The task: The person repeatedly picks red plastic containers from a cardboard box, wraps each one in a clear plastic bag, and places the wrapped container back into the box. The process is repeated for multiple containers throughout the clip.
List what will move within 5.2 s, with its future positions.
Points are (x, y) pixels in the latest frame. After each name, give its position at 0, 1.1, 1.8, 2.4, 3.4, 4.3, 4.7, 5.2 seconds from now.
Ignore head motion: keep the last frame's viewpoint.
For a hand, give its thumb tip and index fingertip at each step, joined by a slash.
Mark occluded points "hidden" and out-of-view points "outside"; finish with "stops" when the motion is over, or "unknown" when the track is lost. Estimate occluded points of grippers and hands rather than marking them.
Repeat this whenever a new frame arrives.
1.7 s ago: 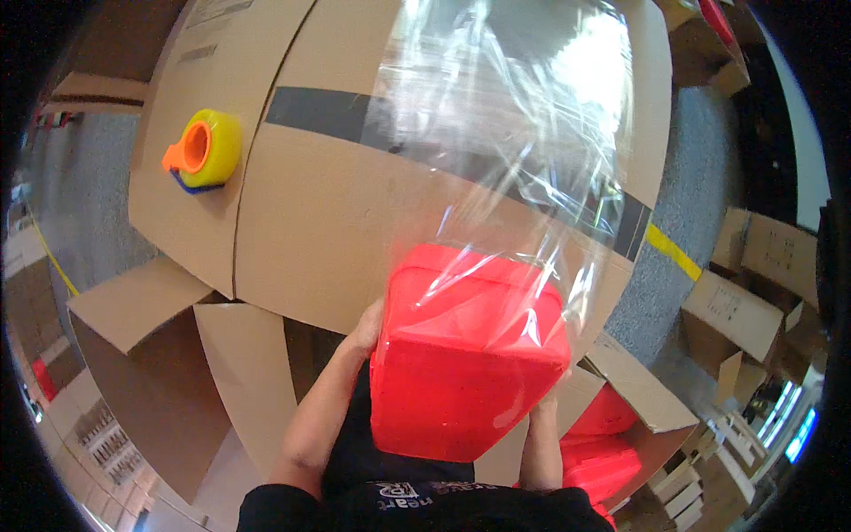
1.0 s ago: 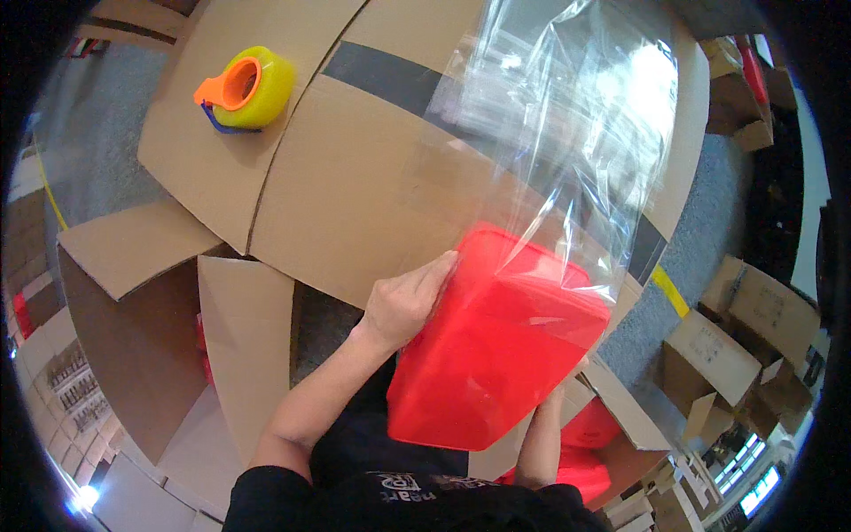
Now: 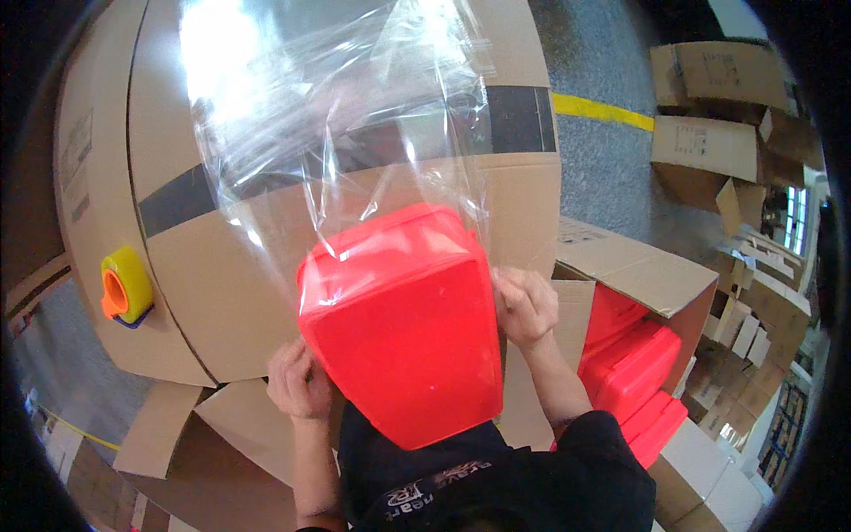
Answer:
red plastic container: (403, 326) (426, 304) (440, 303) (438, 273) (379, 258) (225, 420) (252, 398) (240, 421)
clear plastic bag: (372, 213) (413, 216) (430, 239) (432, 243) (367, 234) (219, 420) (250, 398) (240, 421)
left hand: (315, 349)/(306, 353) (346, 311)/(335, 278) (362, 374)/(356, 362) (378, 396)/(350, 373) (359, 311)/(266, 282) (260, 432)/(255, 421) (263, 400)/(269, 378) (257, 429)/(245, 413)
right hand: (496, 288)/(498, 280) (498, 291)/(497, 276) (499, 323)/(500, 308) (495, 366)/(496, 349) (430, 197)/(414, 198) (206, 396)/(213, 369) (248, 384)/(250, 367) (344, 438)/(342, 417)

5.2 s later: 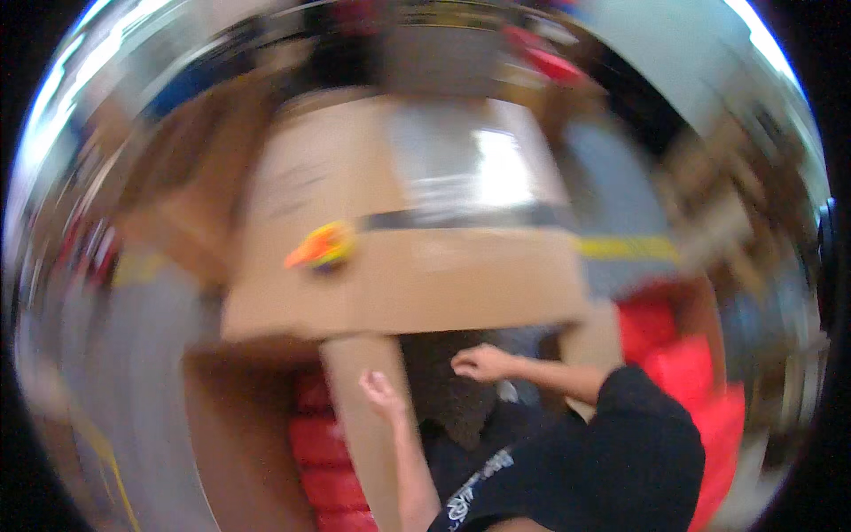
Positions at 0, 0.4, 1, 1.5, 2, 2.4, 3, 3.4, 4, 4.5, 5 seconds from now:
red plastic container: (718, 446) (718, 446) (698, 425) (701, 396) (562, 324) (490, 309) (491, 286) (501, 273) (499, 272) (495, 264) (511, 278)
clear plastic bag: hidden hidden hidden hidden (464, 196) (464, 196) (469, 226) (470, 225) (475, 215) (477, 219) (503, 224)
left hand: (377, 373)/(367, 369) (681, 378)/(683, 358) (705, 410)/(693, 393) (689, 366)/(671, 371) (536, 324)/(545, 328) (450, 313)/(444, 312) (478, 303)/(461, 283) (498, 285)/(483, 265) (481, 264)/(459, 248) (464, 256)/(462, 249) (489, 265)/(492, 257)
right hand: (455, 373)/(454, 366) (747, 449)/(748, 454) (714, 457)/(698, 458) (718, 434)/(714, 431) (589, 296)/(590, 282) (503, 312)/(502, 287) (493, 256)/(480, 246) (492, 258)/(490, 258) (500, 241)/(500, 236) (510, 253)/(501, 240) (552, 251)/(557, 242)

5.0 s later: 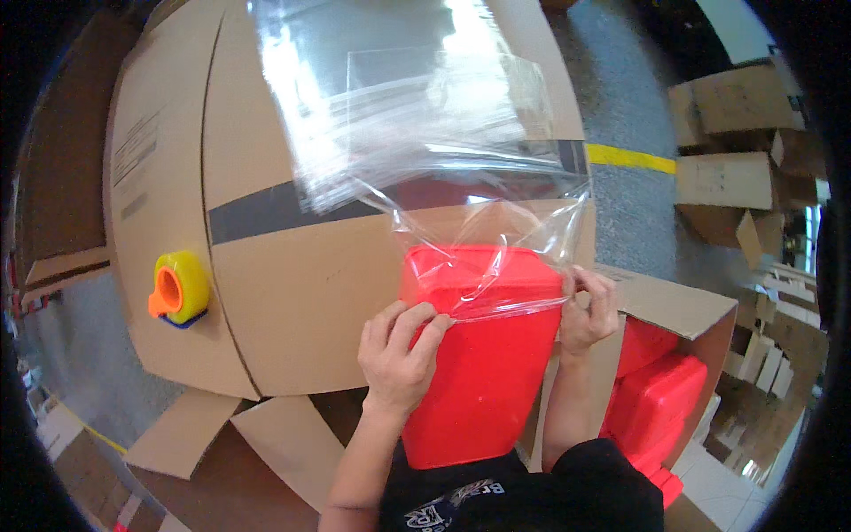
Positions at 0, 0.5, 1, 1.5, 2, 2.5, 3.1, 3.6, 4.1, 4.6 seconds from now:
red plastic container: (476, 354) (471, 351) (438, 351) (437, 357) (486, 363) (496, 362) (500, 351) (449, 352) (462, 348) (471, 343)
clear plastic bag: (472, 213) (463, 243) (419, 237) (398, 229) (421, 214) (418, 207) (436, 227) (427, 241) (450, 249) (461, 258)
left hand: (435, 330)/(441, 319) (407, 378)/(419, 374) (343, 340)/(350, 319) (307, 352)/(280, 313) (501, 285)/(502, 266) (503, 246)/(490, 245) (501, 261)/(504, 239) (431, 373)/(444, 340) (378, 356)/(352, 316) (385, 343)/(376, 318)
right hand: (562, 273)/(577, 268) (528, 328)/(552, 300) (503, 289)/(504, 268) (488, 290)/(484, 271) (489, 261)/(490, 255) (493, 275)/(494, 260) (510, 306)/(507, 295) (523, 316)/(525, 312) (521, 300)/(523, 293) (533, 311)/(531, 306)

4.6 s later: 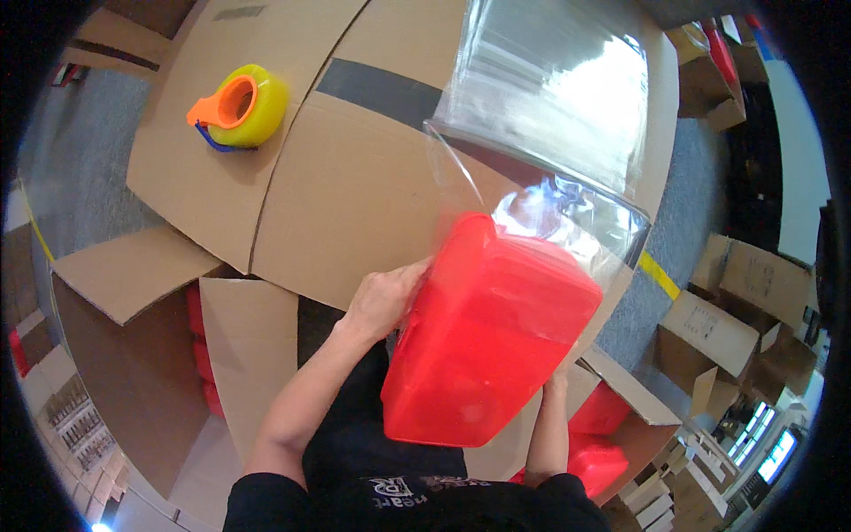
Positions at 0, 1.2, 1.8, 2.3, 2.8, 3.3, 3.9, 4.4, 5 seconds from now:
red plastic container: (485, 330) (544, 324) (567, 317) (511, 310) (493, 303) (495, 292) (486, 261) (289, 348) (167, 262)
clear plastic bag: (521, 253) (570, 241) (584, 243) (525, 260) (504, 274) (504, 269) (486, 261) (271, 333) (158, 253)
left hand: (423, 286)/(429, 258) (353, 289)/(352, 274) (355, 279)/(352, 259) (357, 318)/(366, 311) (353, 389)/(366, 369) (386, 349)/(390, 310) (467, 269)/(412, 221) outside (174, 313)/(177, 294)
right hand: (540, 332)/(538, 328) (524, 288)/(536, 260) (530, 296)/(538, 273) (508, 349)/(515, 326) (474, 416)/(472, 413) (471, 374)/(478, 368) (547, 256)/(524, 248) (444, 218)/(420, 222) (162, 218)/(183, 205)

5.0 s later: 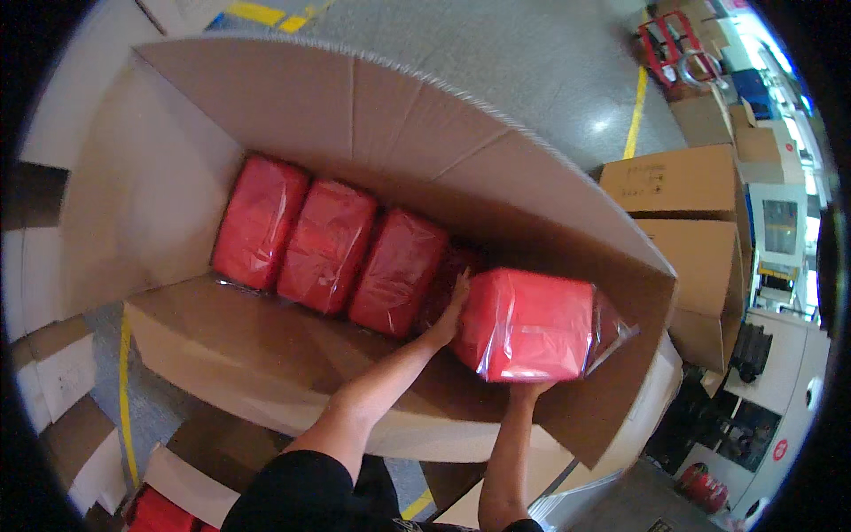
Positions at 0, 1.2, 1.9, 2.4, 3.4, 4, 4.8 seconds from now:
red plastic container: (527, 325) hidden hidden hidden (528, 459) hidden hidden
clear plastic bag: (543, 326) hidden hidden hidden (528, 459) hidden hidden
left hand: (465, 285)/(468, 266) (446, 519)/(460, 507) outside outside outside/(454, 526) outside/(507, 531) outside
right hand: (568, 367)/(551, 342) outside outside/(136, 522) outside outside (526, 521)/(536, 518) (490, 531)/(489, 529)

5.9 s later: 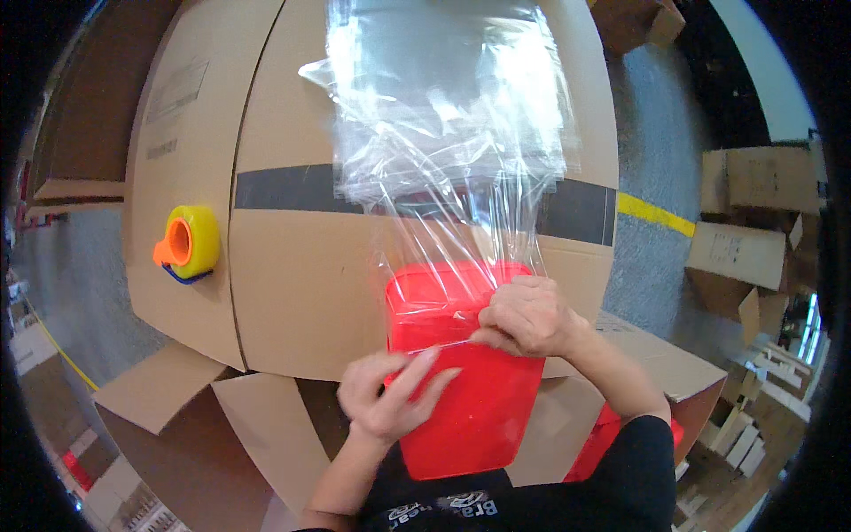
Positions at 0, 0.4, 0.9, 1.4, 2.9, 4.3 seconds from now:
red plastic container: (463, 370) (477, 367) (471, 363) (479, 363) (484, 358) (475, 308)
clear plastic bag: (452, 213) (502, 199) (494, 236) (481, 240) (488, 258) (476, 320)
left hand: (444, 371)/(433, 349) (442, 332)/(458, 310) (453, 387)/(465, 368) (393, 321)/(408, 300) (394, 365)/(397, 323) (408, 449)/(384, 402)
right hand: (477, 330)/(486, 322) (552, 268)/(560, 268) (540, 297)/(550, 288) (522, 352)/(529, 343) (543, 346)/(540, 335) (519, 412)/(516, 400)

